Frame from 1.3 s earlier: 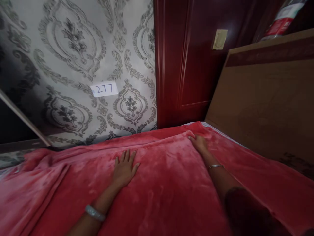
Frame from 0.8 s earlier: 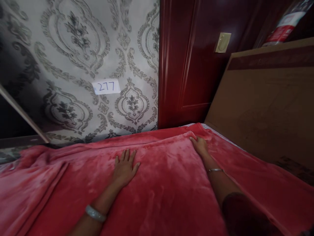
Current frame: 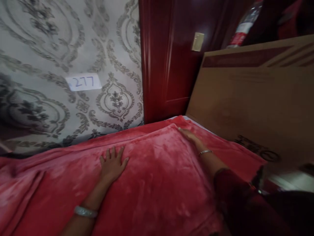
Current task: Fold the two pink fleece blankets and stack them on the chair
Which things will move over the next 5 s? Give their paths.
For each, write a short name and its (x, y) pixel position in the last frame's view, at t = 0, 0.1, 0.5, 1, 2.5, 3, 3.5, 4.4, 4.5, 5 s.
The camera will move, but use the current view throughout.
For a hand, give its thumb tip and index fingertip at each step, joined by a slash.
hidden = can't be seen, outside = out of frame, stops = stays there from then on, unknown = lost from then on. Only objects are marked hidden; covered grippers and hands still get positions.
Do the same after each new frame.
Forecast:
pink fleece blanket: (110, 187) (108, 190) (107, 200) (108, 226) outside outside outside outside outside outside
left hand: (127, 158)/(122, 148) (127, 157)/(122, 147) (128, 156)/(123, 146) (162, 193)/(162, 189) outside outside outside outside/(95, 229) outside/(97, 212) (139, 162)/(135, 150)
right hand: (179, 129)/(178, 133) (183, 133)/(182, 136) (188, 144)/(189, 143) (209, 158)/(212, 164) (220, 170)/(224, 171) (222, 170)/(225, 173) unknown

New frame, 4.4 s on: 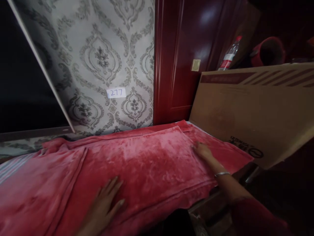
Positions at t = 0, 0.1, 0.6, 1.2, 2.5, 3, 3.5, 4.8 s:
pink fleece blanket: (118, 174) (125, 161) (125, 161) (133, 145) (132, 153) hidden hidden (127, 156)
left hand: (119, 198)/(122, 181) (120, 186)/(123, 171) (149, 148)/(147, 140) (149, 150)/(147, 142) (146, 145)/(143, 139) (141, 143)/(137, 137) stops
right hand: (192, 145)/(194, 144) (187, 143)/(189, 140) (172, 145)/(172, 139) (180, 128)/(181, 129) (176, 127)/(176, 130) unknown

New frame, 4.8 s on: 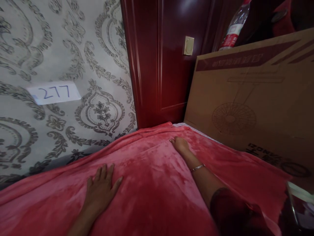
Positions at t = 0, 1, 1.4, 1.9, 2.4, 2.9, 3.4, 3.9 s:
pink fleece blanket: (93, 211) (86, 222) stops
left hand: (118, 179)/(111, 166) (121, 179)/(114, 166) (121, 179)/(114, 166) (120, 178)/(114, 165) (120, 176)/(114, 163) outside outside outside
right hand: (171, 140)/(174, 142) (161, 146)/(161, 139) (162, 146)/(161, 139) (163, 152)/(163, 143) (175, 163)/(173, 152) (211, 182)/(208, 166) (226, 192)/(221, 176) (236, 196)/(231, 187)

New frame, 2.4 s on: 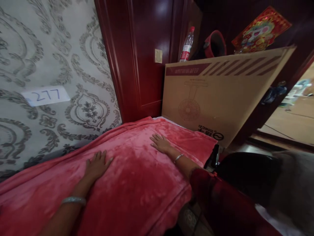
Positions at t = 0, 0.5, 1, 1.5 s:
left hand: (110, 157)/(104, 151) (151, 206)/(152, 182) (159, 208)/(159, 182) (168, 221)/(171, 192)
right hand: (151, 144)/(150, 137) (173, 151)/(173, 142) (179, 154)/(179, 147) (185, 155)/(185, 153)

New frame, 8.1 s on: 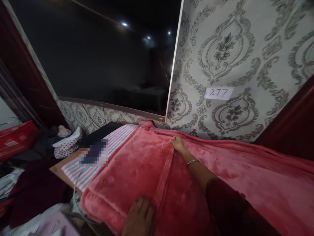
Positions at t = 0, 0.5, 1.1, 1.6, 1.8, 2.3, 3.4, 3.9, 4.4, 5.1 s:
pink fleece blanket: (199, 190) (200, 190) (201, 188) (201, 188) (201, 188) (201, 188) (201, 188) (201, 188) (201, 188) (215, 181)
left hand: (148, 214)/(152, 210) (147, 197)/(152, 184) (162, 214)/(167, 184) (154, 155)/(155, 147) (153, 145)/(151, 138) (152, 145)/(151, 137) (144, 171)/(143, 156) (141, 164)/(140, 151) (219, 219)/(227, 199) outside/(253, 224)
right hand: (170, 140)/(170, 140) (167, 138)/(170, 131) (161, 148)/(164, 141) (147, 172)/(154, 154) (147, 173)/(153, 154) (153, 156)/(156, 145) (146, 183)/(152, 161) (185, 216)/(179, 186) outside outside

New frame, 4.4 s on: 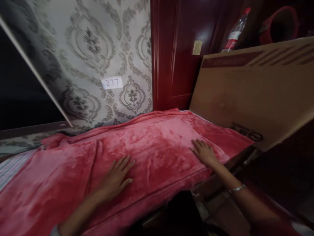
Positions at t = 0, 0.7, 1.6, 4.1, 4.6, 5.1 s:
pink fleece blanket: (125, 167) (130, 155) (130, 155) (114, 172) (113, 172) (111, 172)
left hand: (131, 178)/(135, 161) (146, 179)/(150, 163) (145, 182)/(153, 171) (116, 135)/(115, 132) unknown
right hand: (192, 148)/(192, 141) (209, 141)/(211, 142) (216, 145)/(216, 145) unknown

